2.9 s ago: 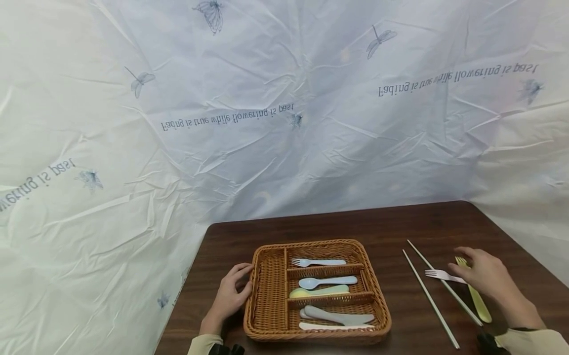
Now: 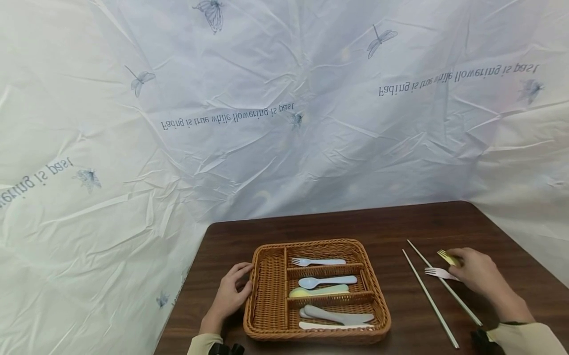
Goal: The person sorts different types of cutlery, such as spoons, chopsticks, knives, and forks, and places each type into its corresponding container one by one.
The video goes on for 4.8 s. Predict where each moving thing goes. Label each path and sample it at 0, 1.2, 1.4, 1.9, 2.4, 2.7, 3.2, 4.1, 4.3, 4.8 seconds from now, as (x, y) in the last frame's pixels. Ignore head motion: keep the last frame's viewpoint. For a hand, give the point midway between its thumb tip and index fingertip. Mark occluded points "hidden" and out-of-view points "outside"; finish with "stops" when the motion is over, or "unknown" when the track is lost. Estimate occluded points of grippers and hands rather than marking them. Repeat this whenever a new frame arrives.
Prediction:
yellow plastic fork: (453, 261) (402, 236) (398, 234) (388, 233) (381, 233) (376, 232) (364, 228) (346, 229) (343, 230) (335, 231)
right hand: (456, 262) (404, 237) (399, 235) (389, 234) (383, 234) (376, 233) (363, 229) (343, 230) (340, 231) (332, 233)

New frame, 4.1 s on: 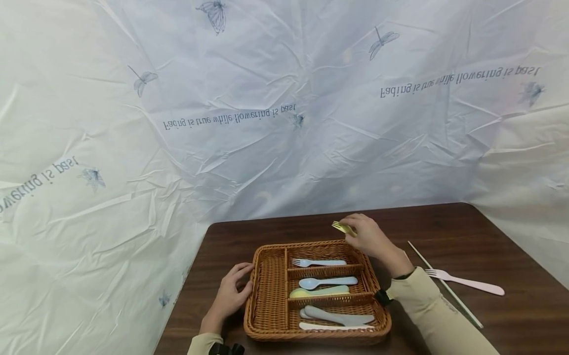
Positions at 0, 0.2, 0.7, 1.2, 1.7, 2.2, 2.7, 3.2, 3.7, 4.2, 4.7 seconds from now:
yellow plastic fork: (347, 230) (344, 231) (336, 232) (328, 234) (323, 235) (319, 237) (317, 241) hidden hidden hidden hidden
right hand: (344, 231) (341, 232) (333, 234) (326, 236) (320, 237) (315, 239) (314, 242) (318, 242) (331, 239) (346, 236) (364, 235)

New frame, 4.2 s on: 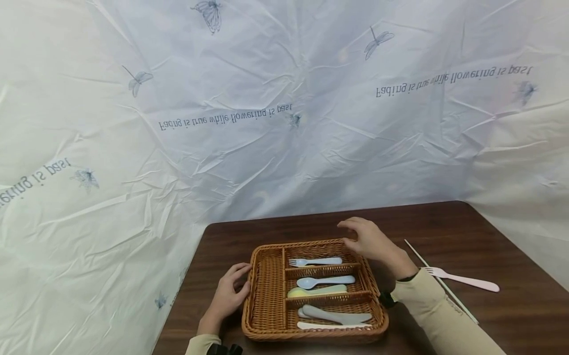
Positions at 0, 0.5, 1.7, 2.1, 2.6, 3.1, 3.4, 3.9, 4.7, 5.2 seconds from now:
right hand: (343, 235) (361, 234) (391, 240) (408, 246) (424, 250) (437, 252) (444, 254) (456, 257) (454, 271) (455, 277)

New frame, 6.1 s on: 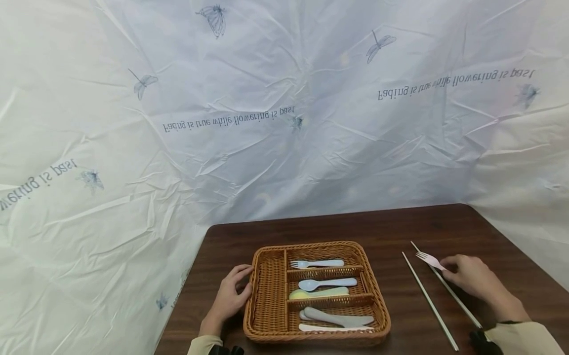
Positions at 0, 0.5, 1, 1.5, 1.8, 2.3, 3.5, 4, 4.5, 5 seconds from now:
pink plastic fork: (441, 267) (426, 258) (404, 247) (386, 241) (379, 238) (367, 235) (337, 232) (329, 236) (322, 240) (317, 262)
right hand: (448, 272) (431, 262) (409, 251) (390, 243) (382, 241) (369, 238) (337, 234) (328, 238) (321, 244) (321, 245)

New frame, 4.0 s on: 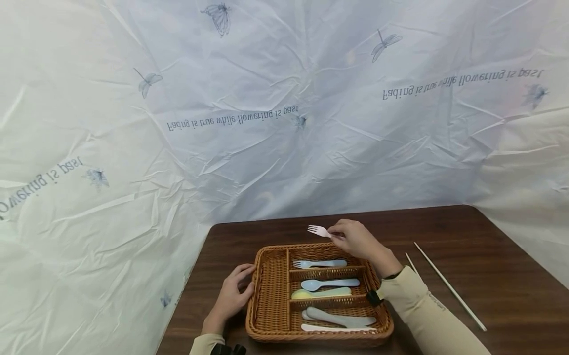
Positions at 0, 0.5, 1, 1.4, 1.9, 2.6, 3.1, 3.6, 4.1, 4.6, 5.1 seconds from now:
pink plastic fork: (332, 236) (325, 240) (319, 263) stops
pale green chopstick: (413, 267) (413, 267) (413, 267) (413, 267) (413, 267) (413, 267) (413, 267) (413, 267) (413, 267) (413, 267) (428, 303)
right hand: (331, 238) (324, 244) (324, 245) (329, 243) (341, 240) (365, 239) (383, 245) (393, 249) (401, 257) (407, 263) (411, 266)

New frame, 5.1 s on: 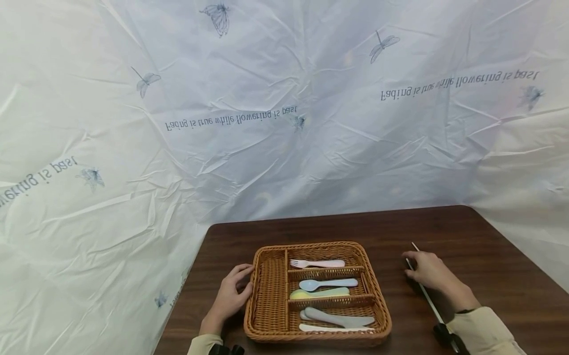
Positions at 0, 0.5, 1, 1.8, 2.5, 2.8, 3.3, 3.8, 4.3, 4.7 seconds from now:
pale green chopstick: (429, 300) (430, 301) (429, 298) (410, 284) (395, 272) (384, 264) (359, 252) (346, 251) (330, 247) (316, 247)
right hand: (409, 267) (416, 270) (414, 268) (397, 252) (381, 235) (372, 228) (353, 221) (339, 220) (321, 219) (308, 220)

